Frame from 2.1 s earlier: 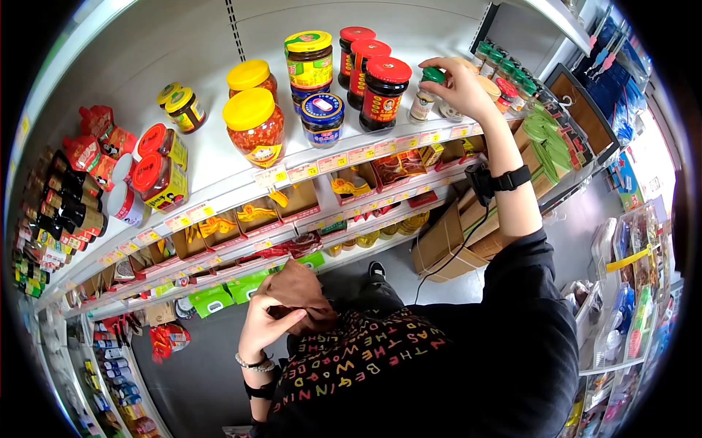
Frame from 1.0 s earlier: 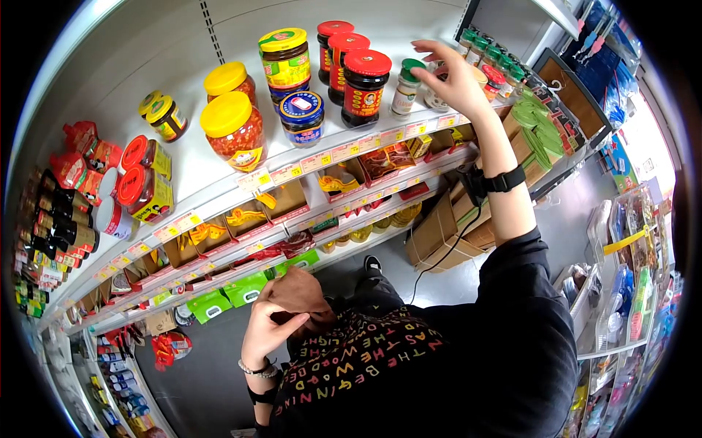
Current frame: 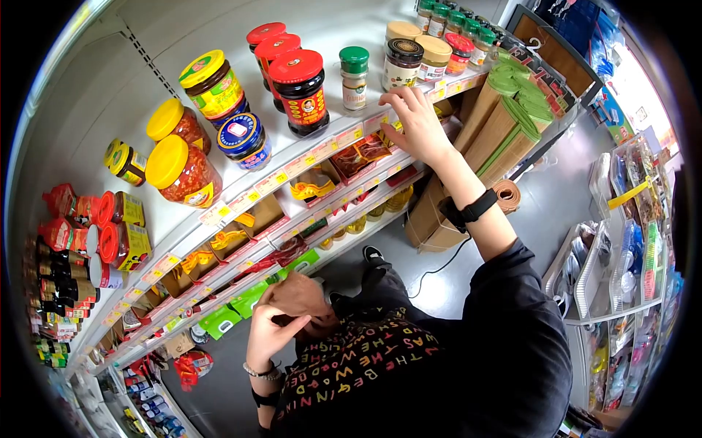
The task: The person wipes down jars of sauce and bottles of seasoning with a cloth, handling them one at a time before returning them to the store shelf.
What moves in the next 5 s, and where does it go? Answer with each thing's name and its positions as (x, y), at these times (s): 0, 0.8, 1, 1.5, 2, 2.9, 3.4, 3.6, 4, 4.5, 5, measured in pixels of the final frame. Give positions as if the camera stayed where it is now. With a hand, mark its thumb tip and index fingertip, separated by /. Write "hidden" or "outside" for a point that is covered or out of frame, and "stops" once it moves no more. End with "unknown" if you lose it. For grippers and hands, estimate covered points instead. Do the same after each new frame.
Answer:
brown cloth: (301, 299) (335, 254) (334, 257) (329, 263) (326, 268) (312, 270) (314, 271) (313, 273) (311, 275) stops
left hand: (307, 316)/(305, 306) (348, 278)/(342, 268) (346, 279)/(340, 269) (339, 285)/(335, 273) (336, 291)/(331, 279) (326, 295)/(321, 282) (327, 295)/(322, 283) (325, 297)/(320, 285) (323, 299)/(319, 288) stops
right hand: (388, 122)/(384, 98) (388, 124)/(383, 114) (392, 123)/(389, 115) (378, 125)/(367, 112) (363, 136)/(354, 125) (386, 125)/(362, 112) (385, 124)/(369, 113) (386, 122)/(372, 113) (411, 87)/(391, 75) (346, 75)/(337, 45) (356, 77)/(347, 46)

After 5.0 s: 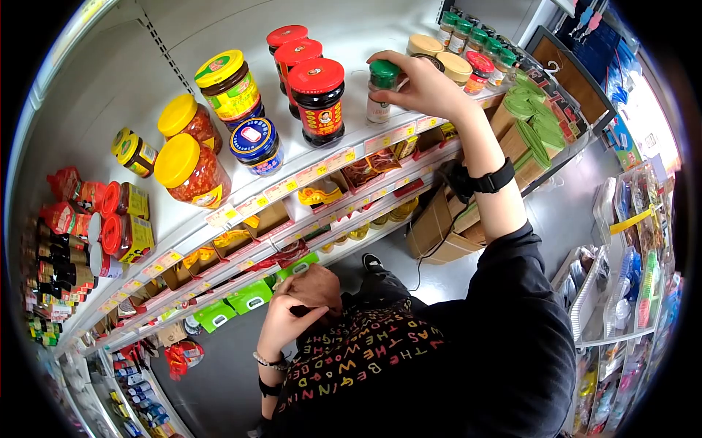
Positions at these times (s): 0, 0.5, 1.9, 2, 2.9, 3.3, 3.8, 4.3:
brown cloth: (315, 288) (317, 282) (384, 211) (387, 208) (402, 205) (408, 201) stops
left hand: (323, 310)/(322, 301) (324, 302)/(323, 294) (390, 231)/(387, 223) (394, 227)/(391, 219) (412, 223)/(406, 218) (418, 217)/(411, 212) stops
right hand: (376, 91)/(369, 58) (457, 60)/(451, 42) (500, 55)/(499, 44) (503, 60)/(503, 51) (470, 92)/(467, 85) (425, 88)/(416, 57) (492, 43)/(492, 28) (476, 67)/(472, 50)

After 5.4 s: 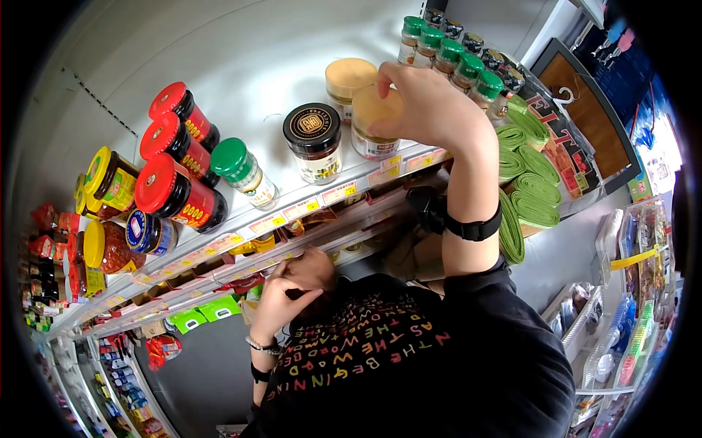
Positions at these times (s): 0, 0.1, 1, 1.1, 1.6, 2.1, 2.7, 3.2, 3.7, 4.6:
brown cloth: (310, 270) (311, 270) (312, 270) (312, 271) (310, 272) (310, 272) (310, 272) (310, 274) (311, 276) (291, 286)
left hand: (316, 292)/(312, 288) (317, 292)/(313, 289) (316, 290)/(312, 290) (317, 293)/(312, 293) (317, 294)/(313, 289) (316, 295)/(313, 290) (317, 294)/(312, 289) (319, 295)/(314, 292) (320, 296)/(316, 292) (305, 304)/(304, 296)
right hand: (377, 119)/(391, 85) (377, 124)/(389, 91) (356, 87)/(372, 47) (340, 84)/(353, 47) (340, 87)/(354, 55) (344, 85)/(356, 56) (321, 76)/(333, 33) (322, 142)/(294, 107) (318, 146)/(292, 109) (233, 179)/(207, 154)

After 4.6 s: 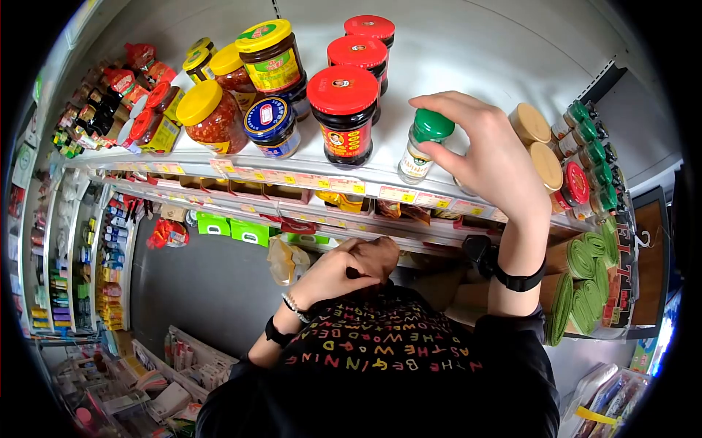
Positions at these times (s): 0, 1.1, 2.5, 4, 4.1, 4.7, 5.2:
brown cloth: (372, 258) (319, 259) hidden (178, 317) (162, 296) (133, 305) (123, 318)
dark sauce jar with yellow and green lid: (271, 57) (271, 57) (202, 201) (141, 316) (138, 308) (152, 312) (158, 326)
left hand: (374, 282)/(376, 274) (312, 292)/(315, 258) (222, 225)/(167, 170) (121, 327)/(133, 299) (118, 314)/(128, 292) (128, 311)/(140, 295) (130, 318)/(144, 299)
right hand: (431, 142)/(422, 105) (381, 303)/(354, 228) unknown

